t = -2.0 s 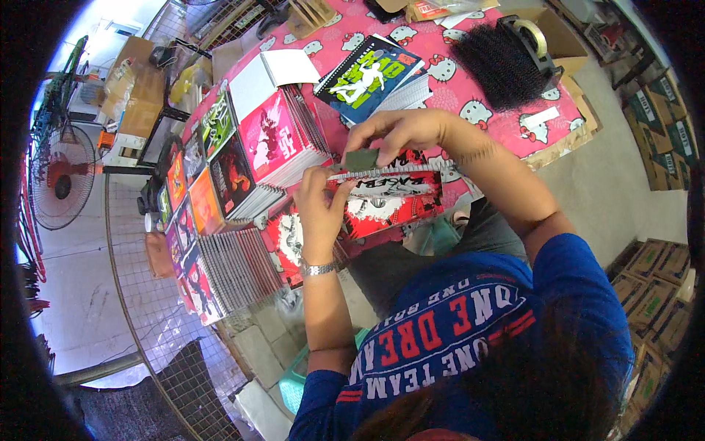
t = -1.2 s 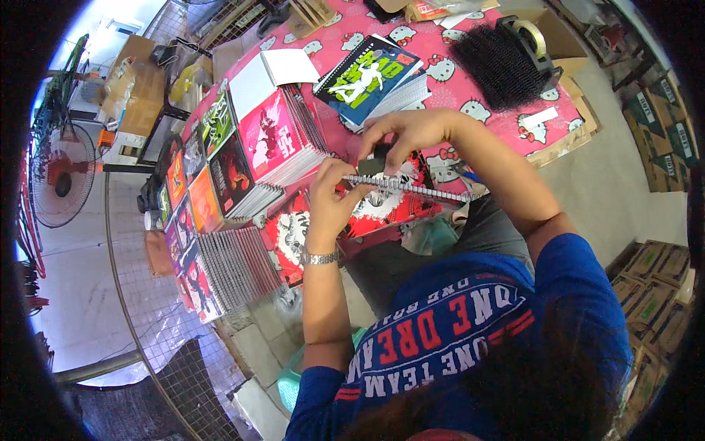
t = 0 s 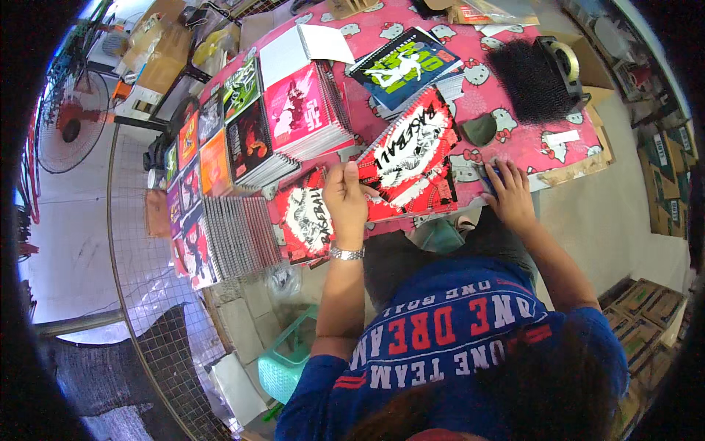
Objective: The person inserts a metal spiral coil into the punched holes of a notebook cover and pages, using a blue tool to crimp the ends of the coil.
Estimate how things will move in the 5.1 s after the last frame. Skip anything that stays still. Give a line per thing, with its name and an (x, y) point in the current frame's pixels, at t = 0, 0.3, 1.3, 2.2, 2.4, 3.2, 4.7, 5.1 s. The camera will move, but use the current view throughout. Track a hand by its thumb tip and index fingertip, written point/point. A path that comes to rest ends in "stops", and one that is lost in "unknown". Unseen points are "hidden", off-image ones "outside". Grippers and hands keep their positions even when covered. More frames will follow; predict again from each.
dark green rubber pad: (478, 130) (478, 130) (478, 130) (478, 130) (478, 130) (478, 130) (452, 131) (459, 166)
blue-handled pliers: (490, 176) (425, 187) (479, 172) (501, 177) stops
red baseball notebook: (405, 147) (401, 150) (302, 224) (336, 203) stops
red baseball notebook: (419, 194) (419, 194) (419, 194) (431, 165) (421, 148) (423, 146) (432, 165) (434, 166)
black spiral coil: (394, 125) (392, 129) (324, 214) (329, 200) hidden hidden hidden hidden
black spiral coil: hidden hidden hidden hidden (508, 61) (466, 154) (476, 196) (487, 196)
left hand: (351, 164)/(358, 165) (367, 170)/(359, 164) (279, 260)/(278, 256) (393, 143)/(392, 132) (393, 161)/(400, 146) (415, 165)/(413, 154) (413, 183)/(404, 168) (421, 188)/(410, 170)
right hand: (485, 192)/(490, 160) (430, 204)/(426, 166) (485, 179)/(486, 158) (499, 76)/(500, 76) (499, 72)/(497, 66) (455, 153)/(440, 139) (453, 146)/(435, 118) (463, 183)/(436, 162)

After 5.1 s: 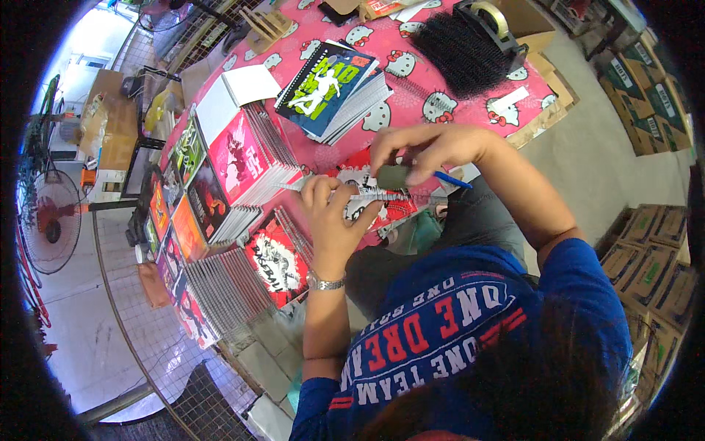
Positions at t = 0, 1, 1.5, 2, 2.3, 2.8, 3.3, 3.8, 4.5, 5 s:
dark green rubber pad: (393, 176) (371, 181) (351, 176) (339, 175) (332, 175) (318, 174) (305, 176) (320, 166) (411, 127) (411, 127)
blue-handled pliers: (449, 179) (449, 179) (449, 179) (449, 179) (449, 179) (449, 179) (449, 179) (449, 179) (406, 181) (311, 231)
red baseball notebook: (350, 196) (348, 196) (344, 192) (347, 196) (346, 194) (343, 194) (341, 189) (349, 184) (339, 171) (345, 167)
black spiral coil: (435, 195) (421, 200) (414, 193) (398, 188) (385, 188) (370, 187) (361, 180) (360, 172) (328, 156) (329, 160)
left hand: (370, 204)/(353, 191) (372, 206)/(346, 183) (335, 196)/(317, 177) (340, 199)/(323, 188) (336, 199)/(318, 184) (315, 197)/(303, 186) (302, 191)/(294, 182) (311, 187)/(305, 176) (304, 201)/(293, 191) (306, 210)/(301, 198)
right hand: (405, 190)/(373, 177) (388, 195)/(367, 174) (366, 186)/(343, 177) (359, 186)/(337, 170) (355, 186)/(332, 175) (335, 183)/(314, 173) (321, 177)/(296, 181) (334, 172)/(322, 167) (415, 195)/(408, 154) (343, 240)/(321, 205)

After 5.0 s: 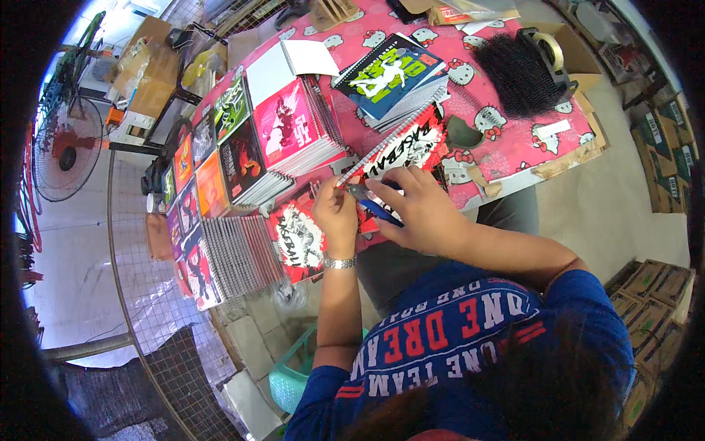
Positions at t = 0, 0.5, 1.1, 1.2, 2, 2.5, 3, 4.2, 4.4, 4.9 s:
blue-handled pliers: (373, 200) (381, 205) (384, 214) (384, 213) (523, 161) stops
red baseball notebook: (402, 152) (405, 153) (402, 153) (400, 151) (332, 221) stops
red baseball notebook: (433, 176) (433, 176) (433, 176) (433, 176) (433, 176) (415, 207) (429, 204) (432, 200) (431, 206) (426, 209)
black spiral coil: (386, 142) (391, 143) (388, 143) (386, 141) (341, 206) (341, 206) hidden hidden hidden hidden
black spiral coil: hidden hidden hidden hidden hidden hidden (483, 103) (472, 179) (465, 186) (454, 212)
left hand: (347, 188)/(347, 175) (347, 194)/(346, 182) (348, 194)/(347, 184) (347, 196)/(348, 184) (357, 209)/(358, 205) (408, 226)/(420, 217) (369, 222)/(381, 195) (392, 210)/(396, 197) (398, 218)/(396, 208) (416, 223)/(400, 212)
right hand: (385, 223)/(372, 183) (387, 229)/(379, 190) (390, 232)/(380, 193) (389, 225)/(378, 192) (424, 151)/(420, 133) (408, 188)/(422, 184) (468, 96)/(471, 104) (474, 179)/(459, 165) (471, 200)/(452, 185) (454, 216)/(441, 208)

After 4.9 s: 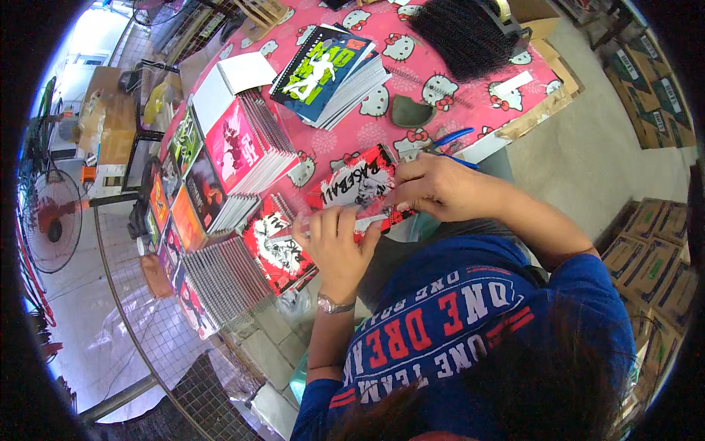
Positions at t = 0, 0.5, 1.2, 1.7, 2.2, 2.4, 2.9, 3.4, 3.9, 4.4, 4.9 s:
dark green rubber pad: (411, 111) (411, 111) (411, 111) (401, 116) (378, 193) (373, 196) (375, 202) (346, 184) (336, 202) (316, 197) (318, 190)
red baseball notebook: (344, 224) (341, 221) (332, 212) (323, 219) (335, 218) (329, 217) (330, 214) (334, 211) (339, 214) (334, 211) (341, 198)
black spiral coil: (405, 203) (405, 204) (398, 195) (436, 195) (438, 196) (429, 195) (416, 205) (396, 192) (374, 200) (363, 198) (345, 190)
left hand: (373, 220)/(353, 213) (378, 219)/(355, 210) (378, 210)/(375, 193) (373, 221)/(360, 209) (383, 217)/(354, 208) (383, 216)/(356, 207) (379, 214)/(351, 203) (366, 208)/(329, 199) (352, 213)/(319, 208) (334, 215)/(307, 209) (319, 214)/(301, 210)
right hand: (407, 207)/(390, 202) (400, 201)/(386, 200) (398, 201)/(375, 165) (397, 128)/(409, 102) (404, 211)/(377, 197) (400, 216)/(373, 205) (397, 215)/(366, 202) (368, 203)/(346, 191) (352, 210)/(326, 204) (338, 202)/(315, 202) (329, 189)/(303, 199)

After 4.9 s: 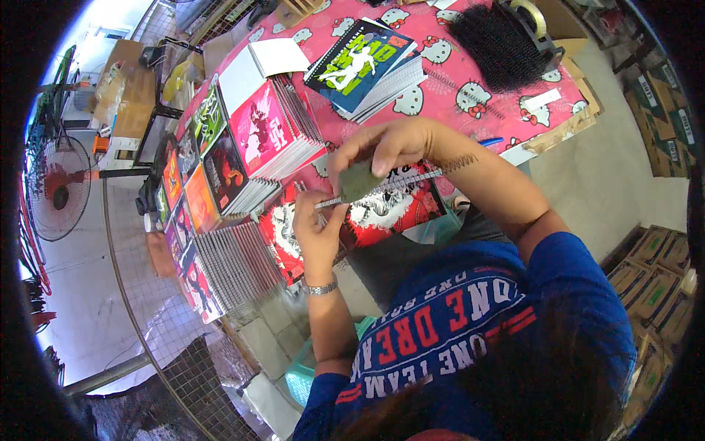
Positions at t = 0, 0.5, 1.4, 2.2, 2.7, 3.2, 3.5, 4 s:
dark green rubber pad: (358, 181) (427, 118) stops
blue-handled pliers: (489, 142) (489, 142) (347, 230) (470, 162) (490, 149) stops
red baseball notebook: (380, 191) (372, 163) (363, 154) (289, 235) stops
red baseball notebook: (394, 209) (394, 209) (394, 209) (394, 209) (397, 190) (371, 199) (369, 208) (368, 212)
black spiral coil: (405, 181) (363, 151) (336, 158) (307, 220) stops
black spiral coil: hidden hidden hidden hidden (465, 72) (434, 176) (428, 187) (422, 192)
left hand: (345, 206)/(328, 200) (327, 197)/(317, 188) (331, 215)/(325, 203) (288, 268)/(272, 267) (383, 162)/(381, 152) (389, 202)/(382, 192) (399, 206)/(386, 195) (400, 202)/(389, 191)
right hand: (368, 181)/(338, 189) (429, 139)/(424, 111) (364, 232)/(345, 203) (467, 137)/(469, 119) (458, 82)/(455, 72) (437, 183)/(422, 175) (431, 190)/(413, 185) (433, 211)/(411, 176)

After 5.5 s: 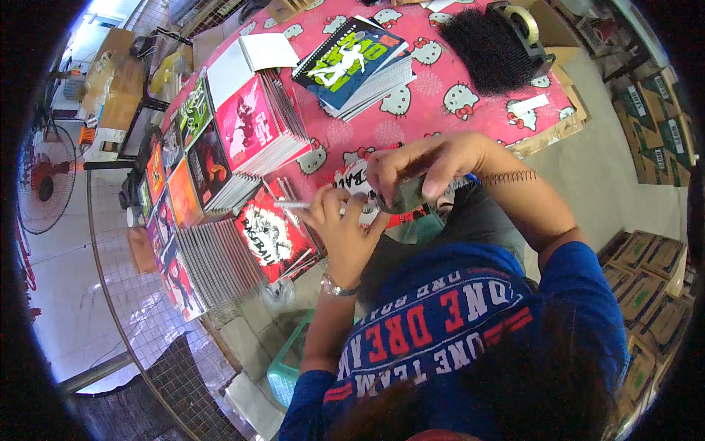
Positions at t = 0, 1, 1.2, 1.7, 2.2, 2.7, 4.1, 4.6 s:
dark green rubber pad: (407, 195) (371, 179) (347, 190) (340, 210) (340, 192) (351, 176) (415, 115) (415, 115)
blue-handled pliers: (470, 178) (470, 178) (470, 178) (470, 178) (470, 178) hidden (381, 229) (334, 225)
red baseball notebook: (347, 207) (346, 200) (345, 205) (349, 220) (363, 209) (380, 198) (363, 168) (362, 158)
black spiral coil: (463, 183) (416, 194) (398, 200) (393, 214) (400, 197) (413, 194) (351, 160) (349, 151)
left hand: (383, 214)/(364, 202) (361, 208)/(334, 193) (348, 210)/(326, 198) (349, 224)/(322, 214) (327, 212)/(315, 203) (349, 198)/(337, 187) (324, 203)/(315, 199) (319, 206)/(315, 202)
right hand: (415, 214)/(391, 206) (389, 201)/(360, 186) (373, 202)/(341, 197) (356, 217)/(331, 208) (353, 192)/(330, 192) (367, 190)/(350, 176) (393, 229)/(377, 194) (349, 236)/(336, 217)

